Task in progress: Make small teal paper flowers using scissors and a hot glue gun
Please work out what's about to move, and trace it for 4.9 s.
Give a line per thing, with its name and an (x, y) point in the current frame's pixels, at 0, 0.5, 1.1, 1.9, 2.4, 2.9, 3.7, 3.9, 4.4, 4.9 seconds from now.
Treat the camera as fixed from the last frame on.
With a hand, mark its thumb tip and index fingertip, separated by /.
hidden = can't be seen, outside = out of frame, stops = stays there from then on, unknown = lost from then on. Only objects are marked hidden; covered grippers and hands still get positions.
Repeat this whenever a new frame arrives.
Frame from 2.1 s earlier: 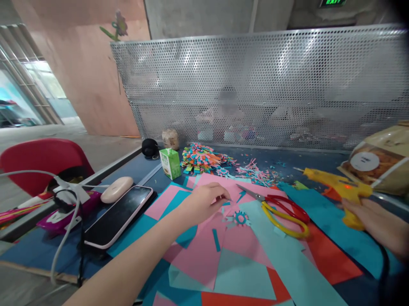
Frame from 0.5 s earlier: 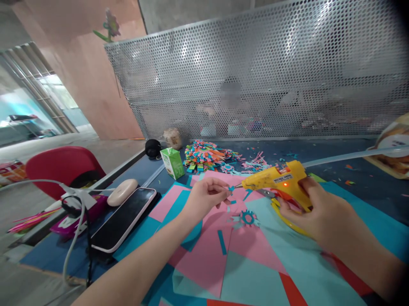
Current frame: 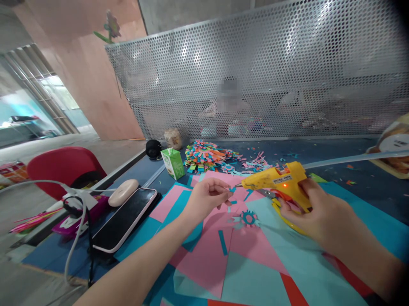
yellow hot glue gun: (282, 181) (281, 182) (280, 182) (327, 170) hidden hidden (325, 187) stops
small teal paper flower: (249, 218) (249, 218) (249, 218) (249, 218) (249, 218) (249, 218) (254, 217) (253, 212) (254, 209) (253, 195)
short teal paper strip: (232, 190) (233, 189) (233, 190) (234, 192) (235, 192) (234, 193) (246, 202) (250, 206) hidden hidden
left hand: (235, 193)/(229, 189) (234, 193)/(229, 189) (236, 194)/(229, 190) (234, 196)/(231, 191) (236, 197)/(231, 192) (235, 199)/(232, 192) (243, 206)/(243, 199) (249, 217)/(249, 204) (253, 219)/(249, 199) (254, 205)/(243, 192)
right hand: (280, 199)/(294, 191) (282, 201)/(294, 193) (283, 200)/(293, 192) (326, 177)/(340, 178) unknown

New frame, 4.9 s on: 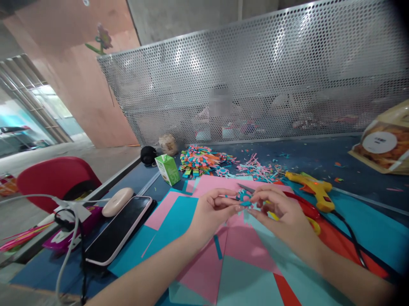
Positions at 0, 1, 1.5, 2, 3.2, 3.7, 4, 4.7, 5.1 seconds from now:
small teal paper flower: (245, 198) (245, 202) (247, 207) (235, 199) (249, 222) (250, 223) (247, 217) stops
short teal paper strip: hidden hidden hidden (245, 193) hidden hidden (255, 215) hidden hidden
left hand: (245, 208)/(236, 195) (247, 209)/(231, 190) (249, 209)/(239, 192) (237, 203)/(230, 190) (239, 225)/(246, 231) (240, 227)/(246, 232) (240, 221)/(246, 219) (252, 220)/(239, 212) (250, 218)/(238, 213)
right hand: (251, 209)/(251, 203) (251, 209)/(252, 210) (257, 207)/(257, 207) (261, 198)/(267, 200) (282, 231)/(262, 226) (281, 237)/(255, 230) (271, 231)/(259, 214) (262, 211)/(258, 215) (260, 214)/(258, 217)

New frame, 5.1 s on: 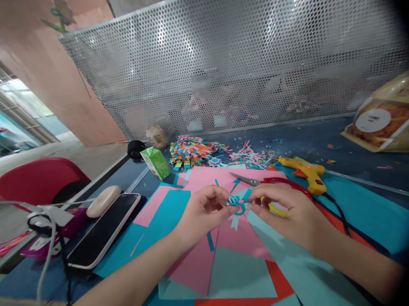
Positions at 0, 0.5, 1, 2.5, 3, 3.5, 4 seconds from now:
small teal paper flower: (237, 206) (234, 204) (245, 217) (234, 203) (239, 207) (240, 208) (243, 210)
short teal paper strip: hidden hidden (255, 225) hidden (247, 196) (247, 198) (253, 219)
left hand: (240, 209)/(228, 204) (233, 209)/(233, 203) (234, 227)/(241, 228) (235, 207)/(232, 202) (245, 212)/(234, 204) (245, 212)/(233, 206) (232, 213)/(237, 214)
right hand: (251, 204)/(249, 207) (254, 206)/(245, 201) (242, 215)/(248, 229) (249, 194)/(246, 209) (250, 205)/(252, 213) (250, 204)/(251, 214) (243, 200)/(245, 218)

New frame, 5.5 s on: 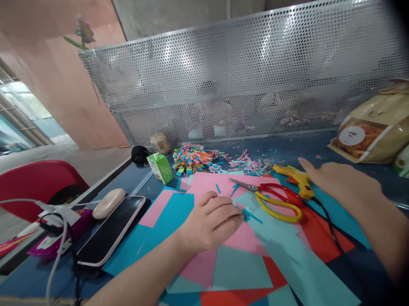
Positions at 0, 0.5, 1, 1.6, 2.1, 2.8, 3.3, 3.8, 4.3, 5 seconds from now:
yellow hot glue gun: (296, 177) (293, 174) (296, 164) (300, 149) (273, 163) (305, 163) (327, 151) (299, 139) (279, 164) (276, 167)
small teal paper flower: (245, 213) (246, 215) (246, 214) (248, 217) (247, 218) (243, 212) (241, 209) (235, 200) (225, 195) (226, 195)
short teal paper strip: (255, 218) (256, 219) (256, 218) (258, 221) (257, 222) hidden hidden (245, 201) (238, 194) (239, 194)
left hand: (237, 219)/(242, 220) (240, 220)/(244, 220) (239, 218)/(243, 218) (240, 221)/(244, 221) (240, 220)/(244, 221) (238, 216)/(243, 213) (237, 214)/(244, 208) (227, 207)/(235, 205) (219, 205)/(222, 212) (219, 205)/(223, 210)
right hand: (297, 163)/(310, 178) (279, 175)/(295, 184) unknown

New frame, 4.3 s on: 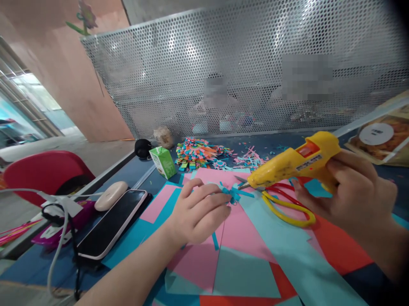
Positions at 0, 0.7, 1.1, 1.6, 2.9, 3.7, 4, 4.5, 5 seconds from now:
yellow hot glue gun: (300, 163) (296, 166) (293, 166) (292, 167) (381, 164) (335, 176) (322, 179) stops
small teal paper flower: (232, 195) (233, 195) (233, 195) (232, 193) (227, 187) (227, 188) (220, 181) (228, 188) (231, 197)
short teal paper strip: (247, 195) (247, 194) (248, 194) (246, 192) hidden (240, 185) (224, 170) (238, 179) (241, 186)
left hand: (224, 205)/(228, 213) (224, 205)/(228, 212) (224, 205)/(229, 212) (223, 202)/(228, 207) (220, 191)/(225, 194) (224, 191)/(221, 187) (220, 181)/(209, 178) (228, 193)/(217, 186) (230, 204)/(225, 197)
right hand: (290, 181)/(312, 169) (289, 183)/(308, 169) (290, 183)/(308, 166) (293, 184)/(310, 166) (350, 181)/(377, 164) (291, 165)/(293, 165) (250, 183)/(240, 177) (253, 191)/(243, 185) (254, 197)/(248, 183)

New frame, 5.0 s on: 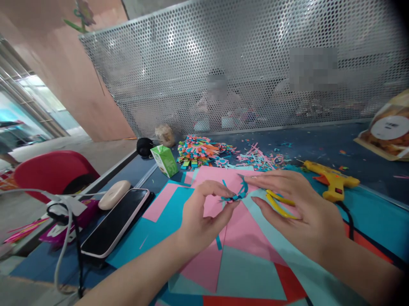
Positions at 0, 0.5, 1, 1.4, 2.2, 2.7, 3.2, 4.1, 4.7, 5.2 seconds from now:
small teal paper flower: (234, 196) (243, 207) (244, 207) (244, 207) (242, 205) (246, 210) (238, 195) (244, 204) (247, 209) (249, 213)
left hand: (232, 204)/(228, 197) (233, 216)/(237, 224) (232, 217)/(237, 223) (234, 218)/(236, 221) (230, 214)/(232, 219) (230, 219)/(238, 222) (236, 201)/(226, 193) (235, 217)/(239, 223) (244, 227)/(243, 233) (247, 234)/(246, 240)
right hand: (258, 197)/(252, 182) (262, 212)/(251, 200) (262, 211)/(251, 203) (263, 209)/(254, 203) (262, 208)/(251, 199) (258, 217)/(248, 201) (263, 194)/(261, 178) (249, 197)/(247, 207) (247, 206)/(256, 222) (245, 206)/(255, 223)

